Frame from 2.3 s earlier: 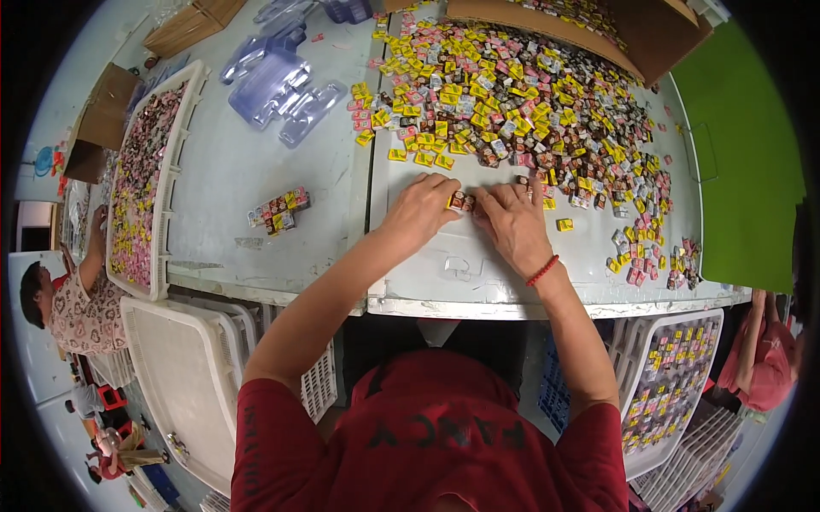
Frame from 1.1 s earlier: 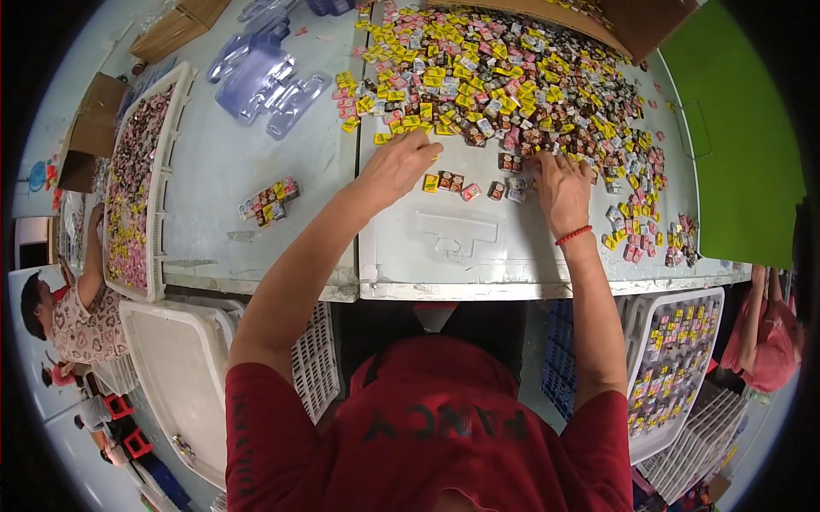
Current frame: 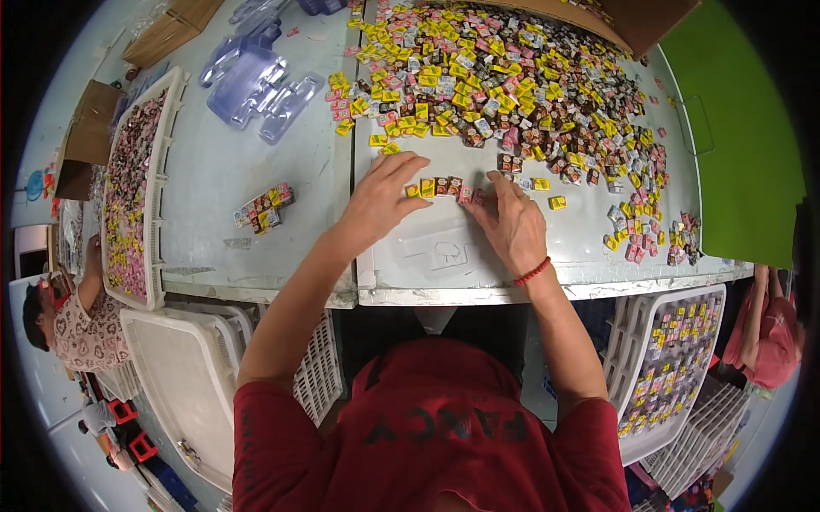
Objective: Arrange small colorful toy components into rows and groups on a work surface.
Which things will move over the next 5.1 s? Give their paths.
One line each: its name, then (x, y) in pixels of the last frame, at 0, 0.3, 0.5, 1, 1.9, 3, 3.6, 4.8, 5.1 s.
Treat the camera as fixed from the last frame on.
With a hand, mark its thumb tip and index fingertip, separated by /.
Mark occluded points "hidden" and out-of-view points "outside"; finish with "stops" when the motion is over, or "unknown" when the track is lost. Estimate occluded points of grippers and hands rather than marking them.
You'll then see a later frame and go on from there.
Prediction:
clear plastic blister tray: (438, 248) (438, 248) (438, 248) (438, 248) (438, 248) (438, 248) (438, 248) (451, 232) (445, 236)
left hand: (423, 202)/(426, 165) (422, 204)/(425, 171) (426, 200)/(432, 166) (434, 207)/(439, 173) (411, 196)/(414, 175) (421, 202)/(426, 175) (426, 201)/(428, 171) (449, 275)/(467, 257) (419, 217)/(420, 186)
right hand: (472, 202)/(488, 179) (474, 200)/(482, 174) (472, 196)/(477, 171) (461, 200)/(460, 178) (609, 194)/(622, 181) (488, 194)/(501, 179) (488, 200)/(496, 182) (498, 204)/(498, 177) (490, 205)/(496, 168)

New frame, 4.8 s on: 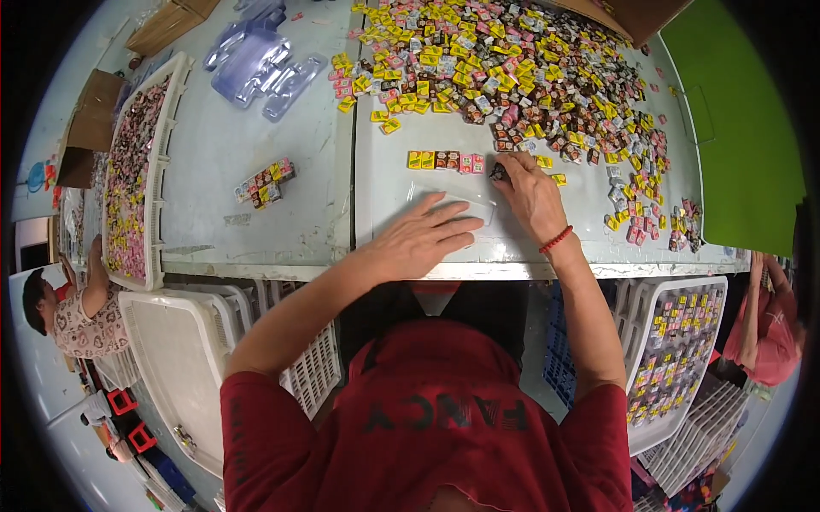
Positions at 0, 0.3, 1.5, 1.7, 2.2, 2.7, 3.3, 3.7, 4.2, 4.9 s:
row of colorful toy cartons: (446, 161) (446, 161) (451, 162) (450, 163) (452, 158) (437, 199) (442, 197) stops
left hand: (449, 253)/(467, 234) (420, 193)/(421, 161) (418, 179)/(411, 152) (423, 175)/(428, 146) (436, 173)/(446, 152) (419, 212)/(422, 193) (422, 204)/(427, 188) (420, 206)/(422, 182) (426, 204)/(423, 181) (420, 206)/(420, 189)
right hand: (499, 183)/(499, 156) (491, 183)/(497, 147) (493, 178)/(495, 149) (486, 176)/(486, 147) (484, 169)/(478, 145) (465, 210)/(462, 186) (471, 209)/(473, 194) stops

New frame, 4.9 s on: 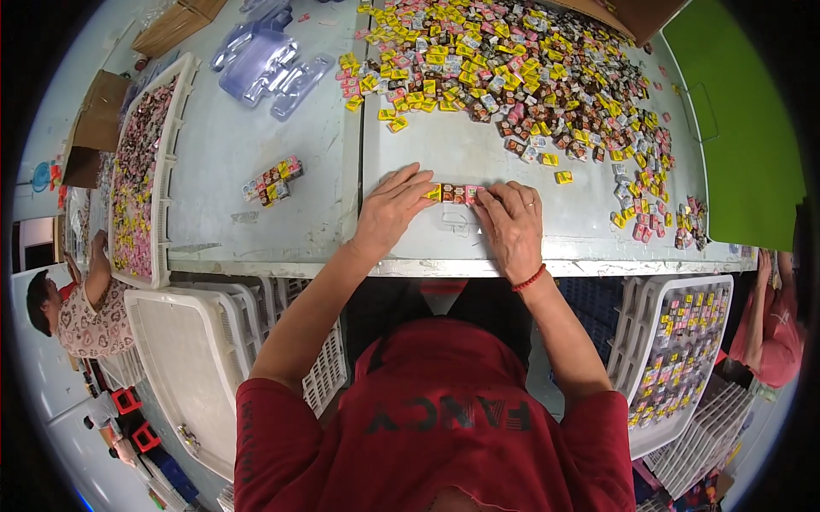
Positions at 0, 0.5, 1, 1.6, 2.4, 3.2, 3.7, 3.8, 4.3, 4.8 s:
row of colorful toy cartons: (455, 193) (458, 192) (465, 192) (474, 191) stops
brown toy cartons: hidden hidden hidden hidden hidden (508, 148) (517, 148) (522, 140) (505, 140) (462, 205)
yellow toy carton: (548, 159) (548, 159) (548, 159) (548, 159) (548, 159) (549, 165) (548, 166) (548, 169) (549, 162) (472, 205)
left hand: (427, 203)/(427, 186) (434, 225)/(432, 181) (456, 232)/(461, 183) (456, 213)/(467, 169) (512, 179)/(518, 168) (504, 162)/(504, 140) (517, 160)/(520, 143) (515, 160)/(519, 145) (500, 153)/(504, 138) (452, 217)/(459, 203)
right hand: (480, 207)/(482, 191) (482, 206)/(485, 188) (479, 204)/(475, 189) (507, 204)/(517, 187) (555, 189)/(561, 173) (542, 167)/(552, 150) (557, 182)/(567, 165) (547, 178)/(556, 160) (546, 169)/(552, 155) (478, 214)/(478, 199)

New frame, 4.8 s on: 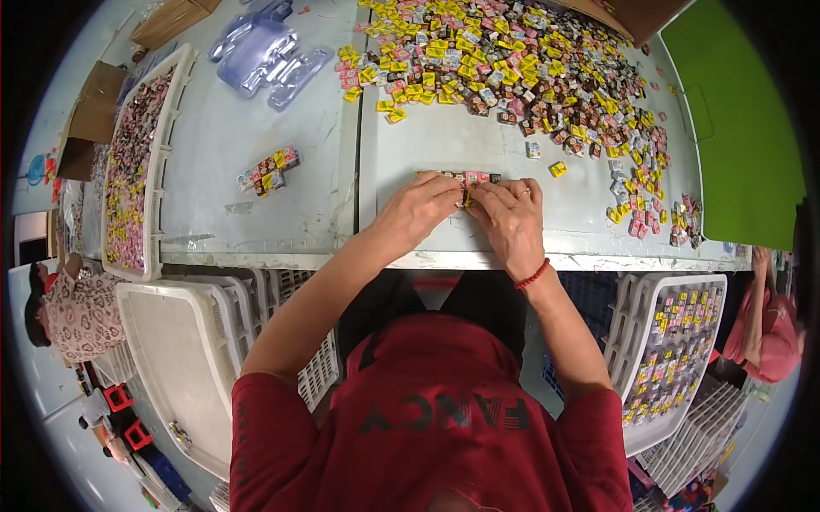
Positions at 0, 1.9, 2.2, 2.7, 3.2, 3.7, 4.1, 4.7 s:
clear plastic blister tray: (461, 192) (461, 192) (461, 192) (461, 192) (422, 206) (419, 198) (270, 170) (271, 167)
row of colorful toy cartons: (461, 178) (461, 178) (461, 178) (461, 178) (420, 200) (415, 191) (268, 163) (269, 159)
black toy carton: (495, 178) (495, 178) (495, 178) (495, 178) (457, 182) (457, 176) (313, 143) (299, 148)
brown toy cartons: (459, 198) hidden hidden (449, 198) (430, 217) (431, 208) (283, 176) hidden
yellow toy carton: (469, 198) (469, 201) (469, 201) (469, 201) (447, 208) (448, 201) (300, 168) (287, 172)
left hand: (448, 210)/(456, 196) (465, 231)/(473, 175) (465, 233)/(470, 174) (417, 169)/(415, 153) (398, 175)/(394, 165) (380, 203)/(381, 191) (242, 174)/(242, 165) (275, 127)/(270, 122)
right hand: (474, 208)/(475, 192) (472, 230)/(500, 172) (481, 230)/(505, 184) (513, 197)/(519, 179) (478, 178)/(478, 163) (471, 173)/(470, 162) (330, 142)/(331, 131) (360, 177)/(359, 164)

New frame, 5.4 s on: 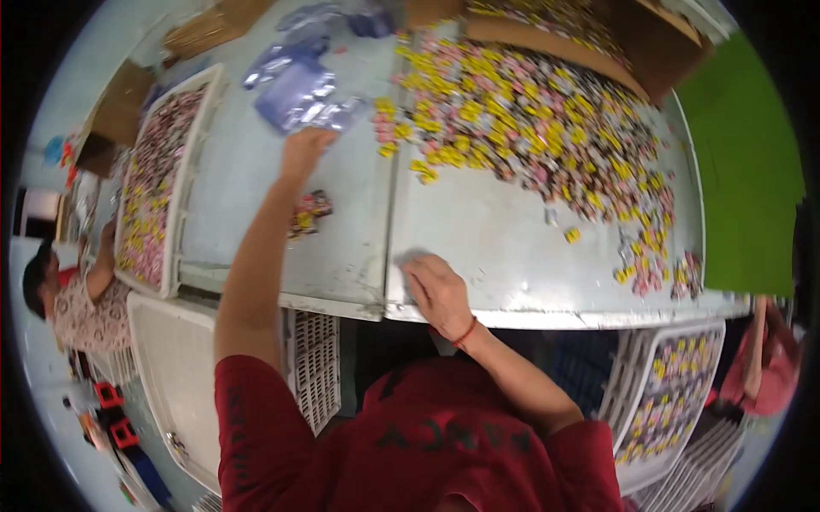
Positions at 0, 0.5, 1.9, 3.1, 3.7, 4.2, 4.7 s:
clear plastic blister tray: (336, 118) (336, 116) (464, 254) (474, 270) stops
yellow toy carton: hidden hidden hidden (554, 249) (554, 249) (551, 245) (582, 268)
left hand: (331, 136)/(330, 133) (335, 132)/(324, 136) (484, 236)/(475, 225) (497, 249)/(505, 222) (532, 244)/(545, 233) (533, 247)/(545, 234) (544, 264)/(554, 250)
right hand: (412, 276)/(407, 267) (411, 280)/(407, 270) (482, 253)/(483, 232) (586, 257)/(595, 240) (569, 263)/(577, 248) (553, 261)/(557, 244) (580, 278)/(590, 268)

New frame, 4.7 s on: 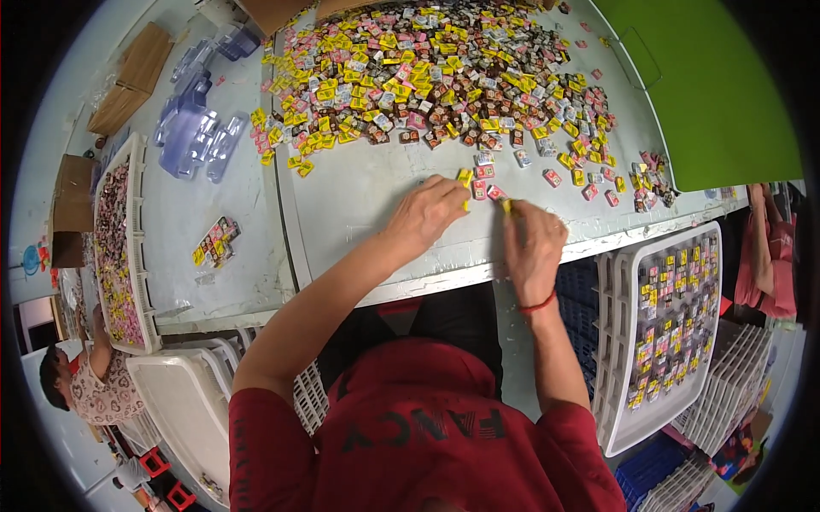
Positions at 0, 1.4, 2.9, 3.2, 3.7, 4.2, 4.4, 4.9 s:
yellow toy carton: (505, 205) (514, 198) hidden hidden hidden (407, 230) stops
pink toy carton: (479, 189) (486, 183) (359, 203) (368, 231) (379, 232) (391, 233) stops
pink toy carton: (495, 193) (495, 193) (431, 218) (386, 230) hidden hidden hidden hidden
left hand: (460, 214)/(465, 196) (481, 194)/(489, 177) (362, 213)/(365, 197) (369, 238)/(371, 223) (376, 256)/(373, 226) (389, 224)/(381, 195) (433, 157)/(427, 144) (424, 168)/(421, 161)
right hand: (506, 217)/(512, 202) (514, 203)/(521, 189) (445, 223)/(441, 204) (396, 235)/(391, 219) (392, 251)/(389, 223) (425, 229)/(432, 195) (466, 185)/(467, 168) (458, 167)/(453, 152)

